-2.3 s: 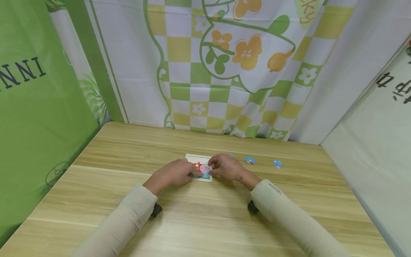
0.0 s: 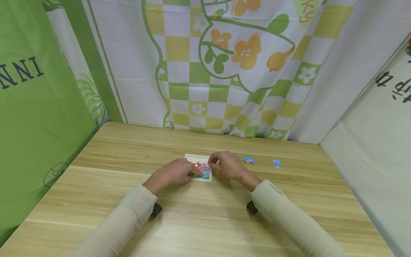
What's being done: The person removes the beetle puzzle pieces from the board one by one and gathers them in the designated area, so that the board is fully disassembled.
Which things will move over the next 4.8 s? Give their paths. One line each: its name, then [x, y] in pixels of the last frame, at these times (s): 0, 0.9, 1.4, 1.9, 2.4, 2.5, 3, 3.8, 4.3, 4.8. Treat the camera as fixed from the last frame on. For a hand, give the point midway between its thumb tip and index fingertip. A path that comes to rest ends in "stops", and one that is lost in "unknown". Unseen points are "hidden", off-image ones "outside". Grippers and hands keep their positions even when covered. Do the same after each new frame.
pink puzzle piece: [205, 168] [224, 166] [242, 166] [258, 171] [269, 172] [270, 172] [274, 174] [278, 174] stops
right hand: [212, 164] [231, 162] [248, 162] [263, 167] [273, 168] [274, 168] [278, 169] [282, 171] [282, 171] [264, 167]

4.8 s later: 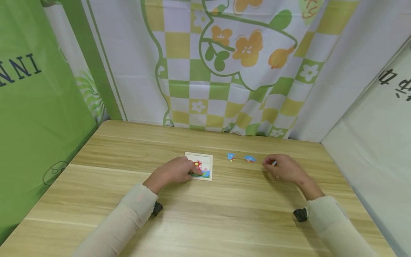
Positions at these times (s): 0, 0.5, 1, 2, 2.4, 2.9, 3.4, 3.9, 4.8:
right hand: [265, 165] [239, 164] [217, 169] [207, 167] stops

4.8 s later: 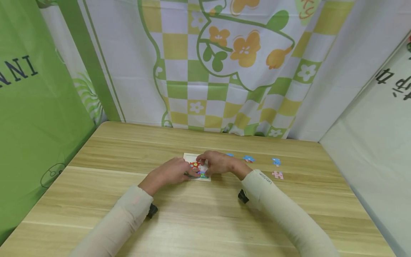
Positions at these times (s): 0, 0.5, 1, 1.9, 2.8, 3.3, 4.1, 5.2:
red and yellow puzzle piece: [196, 166] [197, 166] [196, 166] [197, 165] [199, 164] [216, 166] [248, 170] [251, 171]
right hand: [204, 167] [204, 167] [204, 166] [203, 164] [205, 158] [221, 159] [251, 162] [252, 165]

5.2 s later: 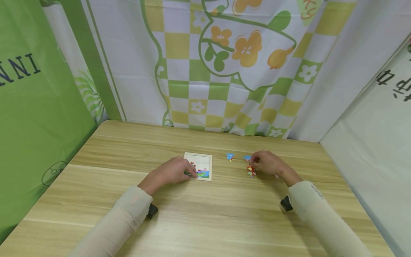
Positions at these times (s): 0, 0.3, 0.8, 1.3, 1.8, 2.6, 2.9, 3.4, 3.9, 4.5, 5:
right hand: [252, 164] [252, 165] [251, 164] [233, 163] [207, 165] [202, 166] [202, 166] [202, 166] [202, 166] [199, 163] [197, 162]

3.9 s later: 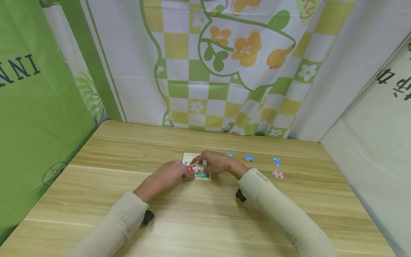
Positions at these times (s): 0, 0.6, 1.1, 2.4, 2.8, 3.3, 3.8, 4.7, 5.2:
blue and red puzzle piece: [189, 165] [190, 164] [189, 165] [227, 166] [232, 169] [232, 169] [232, 169] hidden hidden
right hand: [202, 166] [199, 163] [196, 162] [234, 162] [238, 164] [238, 165] [238, 165] [216, 169] [209, 172]

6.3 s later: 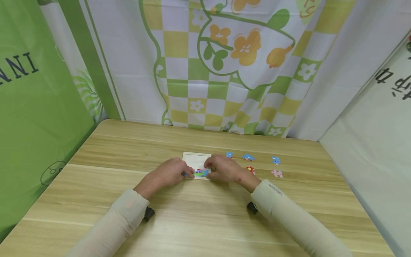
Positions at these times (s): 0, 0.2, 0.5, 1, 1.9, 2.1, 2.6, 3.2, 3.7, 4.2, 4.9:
blue and green puzzle piece: [205, 173] [206, 173] [205, 173] [205, 172] [208, 171] [215, 171] [246, 176] [278, 186] [285, 188] [281, 186] [279, 185]
right hand: [208, 171] [208, 171] [209, 171] [208, 166] [213, 164] [220, 164] [250, 167] [279, 178] [287, 179] [282, 177] [280, 178]

